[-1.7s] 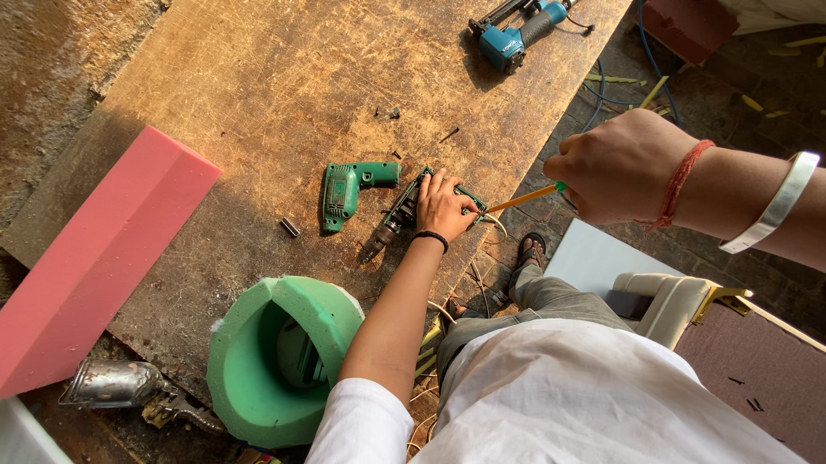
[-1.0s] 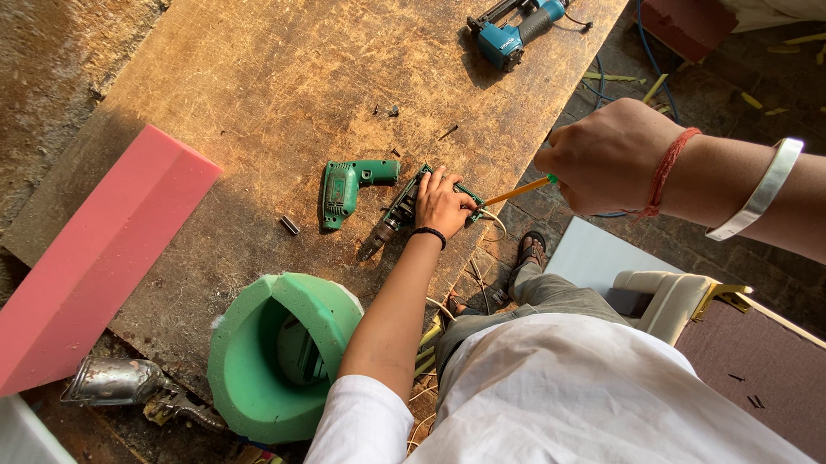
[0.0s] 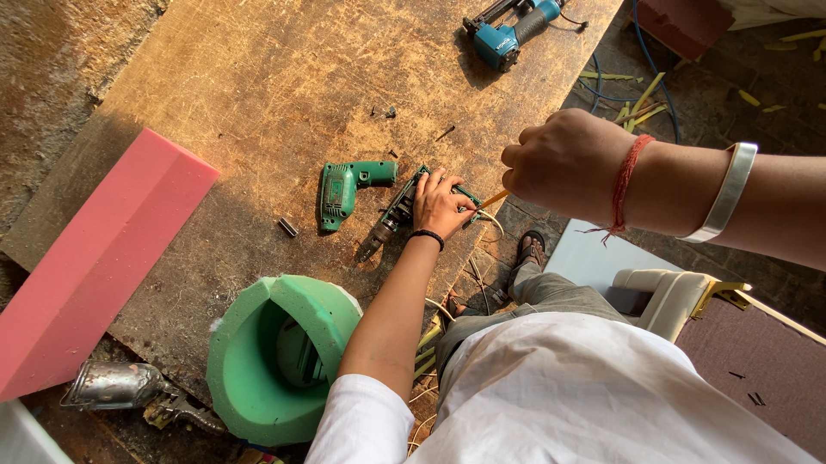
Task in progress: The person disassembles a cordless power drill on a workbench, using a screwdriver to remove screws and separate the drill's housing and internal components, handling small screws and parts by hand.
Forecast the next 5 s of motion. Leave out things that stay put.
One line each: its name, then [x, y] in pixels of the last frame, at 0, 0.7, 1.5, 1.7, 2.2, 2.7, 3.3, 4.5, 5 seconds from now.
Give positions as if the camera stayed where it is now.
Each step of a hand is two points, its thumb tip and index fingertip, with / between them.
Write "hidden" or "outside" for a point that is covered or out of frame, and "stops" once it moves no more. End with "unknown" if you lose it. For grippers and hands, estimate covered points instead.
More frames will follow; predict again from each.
yellow screwdriver with green handle: [497, 197] [501, 196] [519, 198] [518, 196] [518, 193] [514, 189] [494, 188] [463, 74] [410, 73]
green drill body with motor and chuck: [407, 206] [414, 206] [414, 206] [414, 206] [414, 206] [414, 206] [432, 189] [428, 175] [412, 170]
left hand: [473, 213]/[470, 212] [497, 205]/[504, 197] [509, 201]/[512, 193] [507, 201]/[515, 195] [505, 195]/[513, 193] [510, 195]/[506, 188] [435, 201]/[403, 170] [428, 190]/[401, 170] [398, 171]/[386, 176]
right hand: [541, 189]/[536, 183] [544, 204]/[523, 181] [532, 191]/[596, 187] [526, 197]/[535, 169] [546, 198]/[537, 162] [523, 187]/[558, 171] [555, 181]/[558, 176] [515, 101]/[510, 98] [455, 96]/[450, 89]

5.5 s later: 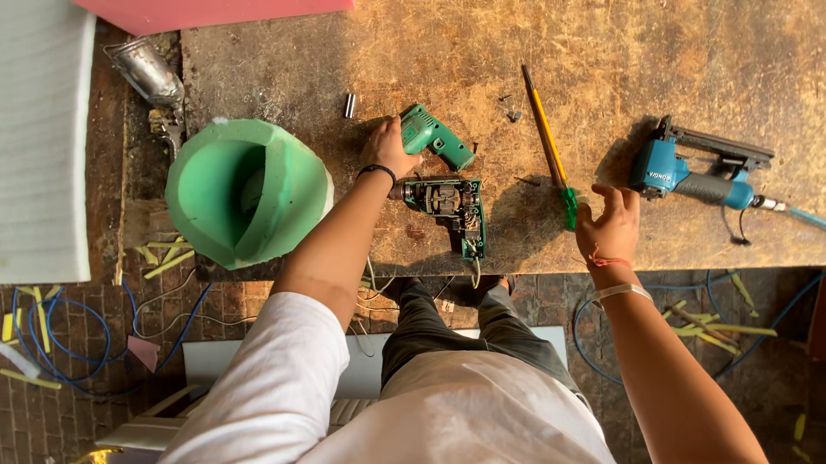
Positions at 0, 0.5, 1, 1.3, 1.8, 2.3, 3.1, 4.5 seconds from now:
green drill housing half: [426, 133] [461, 194] [467, 212] [467, 212] [465, 213] [462, 212] [445, 214] [451, 197]
green drill body with motor and chuck: [450, 205] [450, 205] [458, 229] [458, 228] [456, 228] [454, 226] [444, 225] [448, 209]
left hand: [421, 159]/[396, 114] [431, 210]/[444, 166] [440, 222]/[453, 179] [441, 224]/[452, 177] [445, 223]/[457, 176] [433, 227]/[440, 186] [424, 229]/[426, 184] [428, 221]/[418, 191]
right hand: [585, 205]/[596, 188] [514, 244]/[522, 230] [467, 265]/[488, 240] [463, 265]/[488, 237] [461, 261]/[485, 240] [463, 260]/[484, 227] [461, 262]/[469, 247] [482, 215]/[473, 228]

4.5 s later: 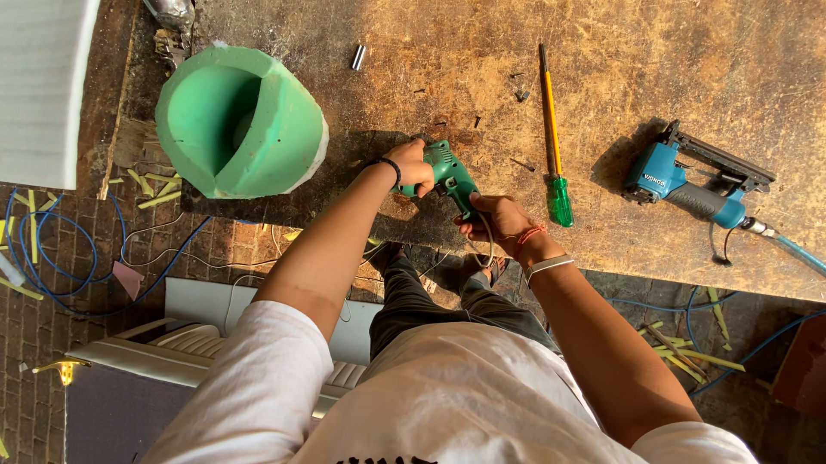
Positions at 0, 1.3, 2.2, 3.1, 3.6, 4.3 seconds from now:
yellow screwdriver with green handle: [552, 133] [552, 133] [552, 133] [552, 133] [547, 126] [500, 146]
small dark screw: [476, 121] [476, 121] [444, 147] hidden hidden hidden
left hand: [420, 192]/[415, 161] [459, 207]/[434, 139] stops
right hand: [473, 194]/[463, 206] [472, 189]/[465, 184] [452, 151]/[452, 144] [435, 140]/[460, 152] [547, 150]/[567, 131] [524, 130]/[502, 138]

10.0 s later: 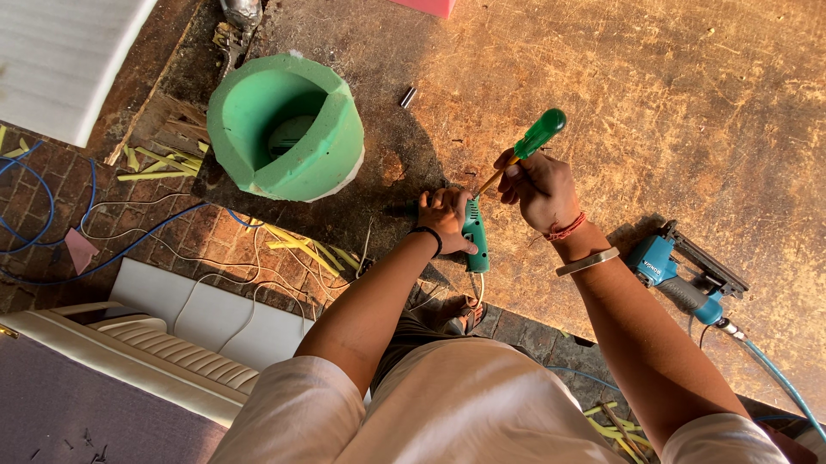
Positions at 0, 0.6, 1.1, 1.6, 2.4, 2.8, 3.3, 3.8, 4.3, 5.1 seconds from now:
yellow screwdriver with green handle: [510, 162] [498, 167] [497, 164] [495, 167] [506, 159] [515, 179] [507, 208] [501, 240] [505, 250] [508, 240]
green drill housing half: [472, 224] [473, 224] [472, 224] [471, 224] [463, 234] [463, 234] [464, 248] [465, 255] stops
green drill body with motor and chuck: [466, 231] [466, 230] [466, 231] [465, 231] [448, 242] [448, 242] [452, 249] [454, 255] stops
left hand: [476, 253]/[468, 197] [475, 253]/[468, 196] [474, 254]/[469, 195] [473, 255]/[470, 192] [497, 178]/[497, 178] [505, 210]/[507, 204] [455, 274]/[483, 220] [459, 281]/[486, 226] [463, 285]/[486, 229] [467, 287]/[485, 227]
right hand: [511, 163]/[500, 168] [491, 176]/[489, 161] [482, 180]/[480, 167] [481, 181]/[479, 170] [493, 182]/[521, 133] [540, 166]/[518, 136] [570, 217]/[565, 191] [543, 255]/[569, 267] [539, 263]/[559, 269] [555, 273]/[563, 265]

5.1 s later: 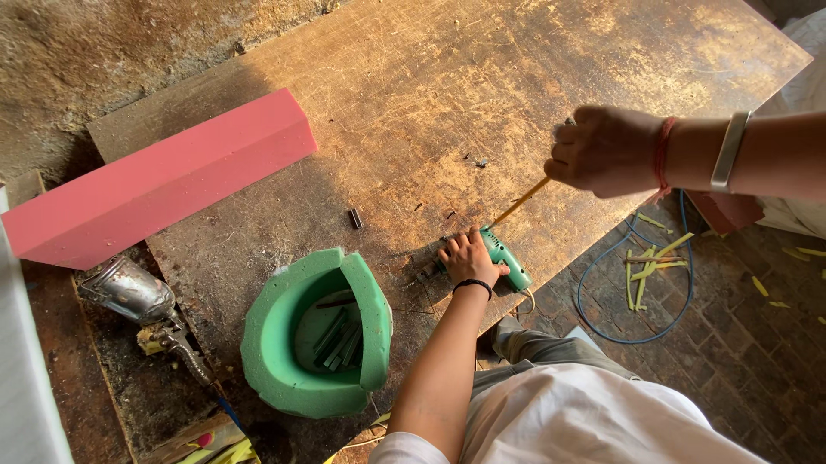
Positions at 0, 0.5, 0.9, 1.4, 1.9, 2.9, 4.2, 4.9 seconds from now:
yellow screwdriver with green handle: [529, 195] [531, 197] [538, 209] [548, 210] [544, 218] [551, 228] [576, 244] [543, 287]
left hand: [509, 270]/[471, 226] [509, 272]/[471, 228] [511, 273]/[473, 227] [512, 274]/[474, 228] [512, 274]/[475, 229] [513, 275]/[476, 232] [436, 238]/[441, 238] [435, 249]/[437, 246]
right hand: [579, 176]/[577, 167] [589, 179]/[571, 165] [591, 194]/[579, 180] [602, 199]/[599, 182] [597, 216]/[594, 199] [589, 222]/[594, 232] [631, 258]/[621, 248] [596, 311]/[590, 298]

